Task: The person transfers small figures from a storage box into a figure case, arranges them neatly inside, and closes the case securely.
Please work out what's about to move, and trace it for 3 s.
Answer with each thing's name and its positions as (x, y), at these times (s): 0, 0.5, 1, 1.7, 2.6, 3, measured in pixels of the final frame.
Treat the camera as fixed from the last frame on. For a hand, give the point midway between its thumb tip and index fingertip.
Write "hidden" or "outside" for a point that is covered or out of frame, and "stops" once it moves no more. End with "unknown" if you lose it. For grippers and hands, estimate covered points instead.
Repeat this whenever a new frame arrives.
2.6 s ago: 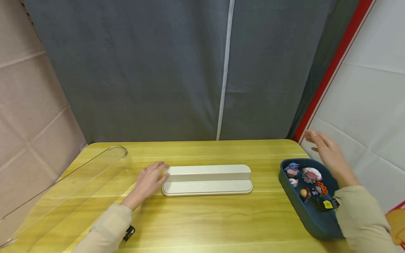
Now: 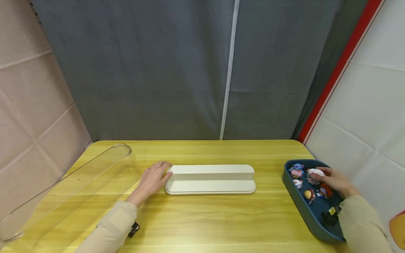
pink figure with white hat: (315, 176) (315, 175) (314, 176) (316, 171) (314, 162) hidden
right hand: (318, 174) (319, 174) (319, 175) (319, 171) (316, 159) unknown

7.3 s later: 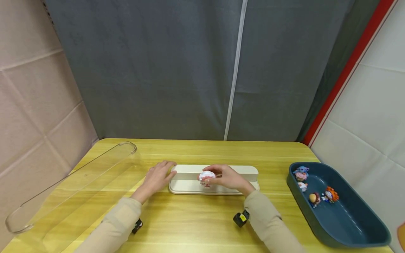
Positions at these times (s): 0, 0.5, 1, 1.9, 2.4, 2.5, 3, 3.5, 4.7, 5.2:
pink figure with white hat: (207, 178) (200, 178) (194, 181) (187, 182) stops
right hand: (204, 178) (197, 178) (191, 181) (183, 182) (184, 180) (184, 180) (185, 180) (191, 178) (220, 181) (234, 178)

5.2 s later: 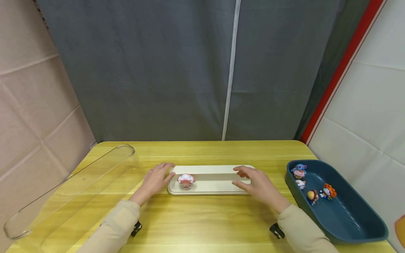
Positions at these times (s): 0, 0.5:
right hand: (233, 178) (248, 172)

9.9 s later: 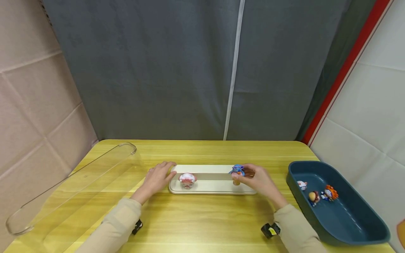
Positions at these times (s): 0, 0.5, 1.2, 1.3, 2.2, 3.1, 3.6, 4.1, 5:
figure with blue hood: (237, 174) (229, 174) (216, 177) (214, 177) (207, 178) stops
right hand: (236, 174) (227, 175) (214, 178) (212, 178) (205, 179) (205, 179) (208, 181) (222, 177) (254, 174)

